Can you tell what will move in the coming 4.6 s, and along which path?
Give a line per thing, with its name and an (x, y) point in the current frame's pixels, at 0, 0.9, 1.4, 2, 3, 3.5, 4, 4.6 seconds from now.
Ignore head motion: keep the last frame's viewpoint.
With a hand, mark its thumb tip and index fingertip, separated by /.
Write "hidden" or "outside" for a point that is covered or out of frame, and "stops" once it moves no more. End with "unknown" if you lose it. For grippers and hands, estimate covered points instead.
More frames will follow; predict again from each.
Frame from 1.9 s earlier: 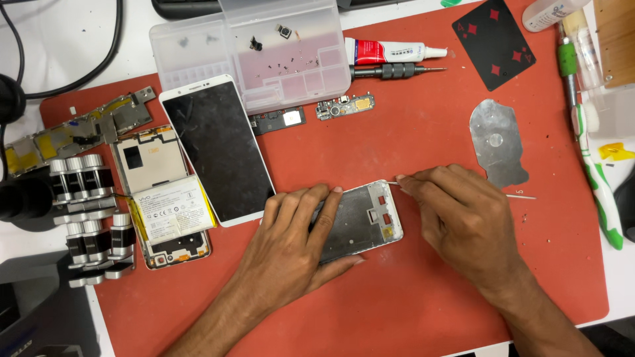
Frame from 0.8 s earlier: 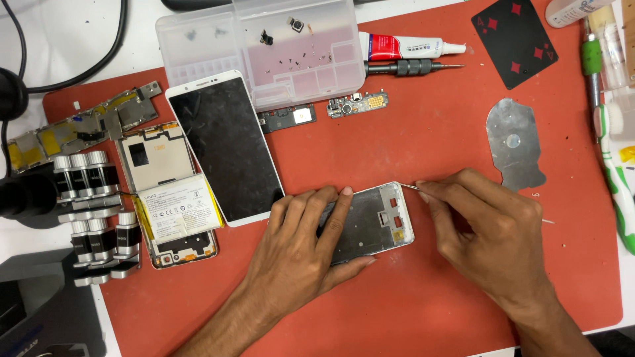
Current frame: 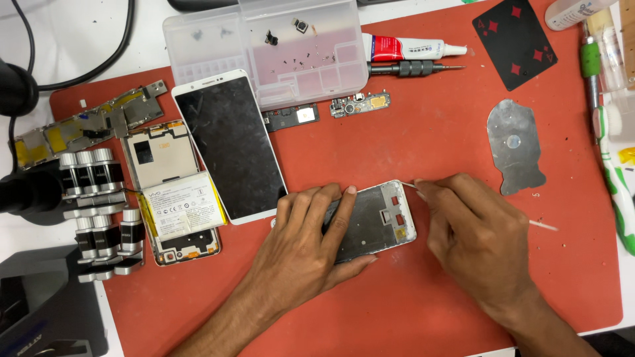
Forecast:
metal tweezers: (478, 205) (475, 176) (472, 180) (473, 180) (482, 182) (466, 187) (483, 182) (483, 183)
right hand: (447, 189)/(420, 183) (450, 177)/(408, 179) (443, 176)/(413, 175) (445, 178)/(412, 175) (448, 179)/(407, 172) (435, 186)/(406, 189) (450, 176)/(419, 177) (442, 174)/(413, 173)

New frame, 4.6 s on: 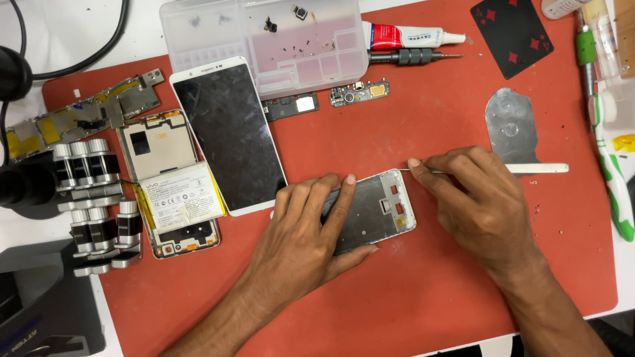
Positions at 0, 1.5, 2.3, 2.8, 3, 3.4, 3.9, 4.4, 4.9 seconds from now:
metal tweezers: (482, 170) (472, 164) (473, 161) (470, 163) (471, 163) (473, 167) (458, 167) (473, 162) (472, 163)

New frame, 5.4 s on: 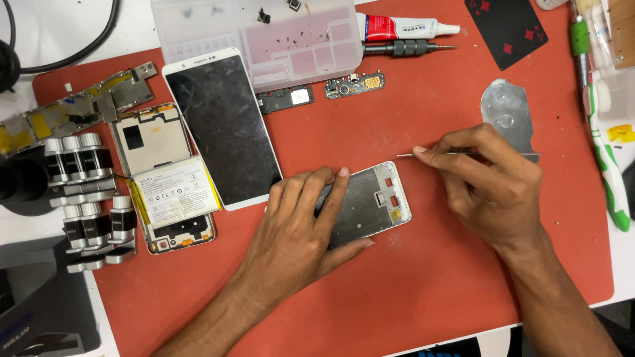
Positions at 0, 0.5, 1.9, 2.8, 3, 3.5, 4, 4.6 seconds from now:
metal tweezers: (467, 155) (470, 156) (526, 163) (621, 229) (625, 236) (623, 239) (625, 234) (621, 239)
right hand: (455, 144)/(420, 152) (432, 150)/(404, 158) (512, 154)/(476, 154) (573, 208)/(551, 173) (567, 205)/(562, 201) (568, 206)/(557, 218) (522, 226)/(562, 214) (557, 210)/(565, 220)

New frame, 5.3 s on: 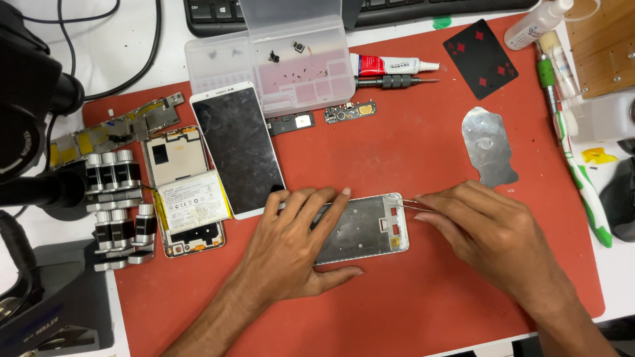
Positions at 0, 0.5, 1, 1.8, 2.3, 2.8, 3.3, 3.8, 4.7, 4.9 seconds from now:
phone mid-frame with grey plate and white rim: (342, 230) (343, 228) (343, 229) (330, 232) (328, 231) (323, 233) (346, 236) (370, 236) stops
metal tweezers: (466, 212) (463, 197) (451, 197) (398, 202) (390, 201) (376, 205) (419, 222) (451, 236) (435, 251) (435, 250)
left hand: (367, 269)/(350, 189) (366, 260)/(340, 196) (364, 262)/(345, 187) (361, 261)/(313, 182) (361, 259)/(313, 176) (357, 261)/(308, 175) (357, 265)/(326, 197) (368, 268)/(346, 199) (371, 266)/(357, 215) (371, 267)/(358, 214)
right hand: (422, 214)/(423, 199) (431, 189)/(422, 195) (415, 190)/(406, 192) (363, 198)/(367, 204) (361, 197)/(351, 196) (343, 202)/(337, 198) (378, 229)/(378, 216) (433, 226)/(414, 205) (419, 238)/(421, 226) (416, 235)/(417, 226)

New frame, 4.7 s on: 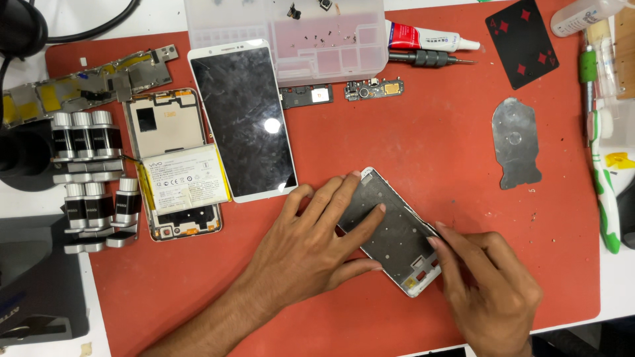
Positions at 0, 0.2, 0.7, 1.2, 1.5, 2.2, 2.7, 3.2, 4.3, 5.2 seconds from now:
metal tweezers: (456, 253) (455, 251) (453, 252) (441, 244) (432, 235) (429, 207) (427, 214) (422, 214) (432, 211) (425, 211)
right hand: (439, 238)/(443, 225) (435, 234)/(438, 225) (435, 233)/(439, 226) (426, 223)/(428, 221) (420, 216)/(421, 209) (406, 191)/(407, 184) (402, 198)/(408, 188) (399, 194)/(400, 195) (406, 200)/(408, 204) (402, 193)/(405, 190)

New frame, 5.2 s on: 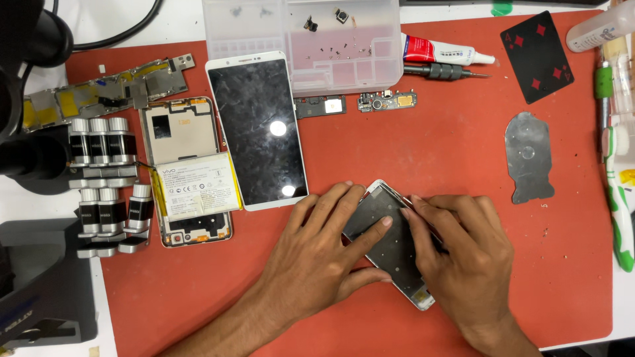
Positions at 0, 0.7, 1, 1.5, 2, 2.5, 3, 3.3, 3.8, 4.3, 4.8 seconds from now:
right hand: (410, 206)/(414, 203) (411, 208)/(413, 209) (411, 208)/(412, 212) (406, 207)/(407, 209) (411, 207)/(414, 202) (408, 205)/(408, 207) (413, 208)/(410, 208) (412, 211)/(409, 212) (414, 213)/(411, 218) (407, 221)/(402, 218) (410, 205)/(410, 200)

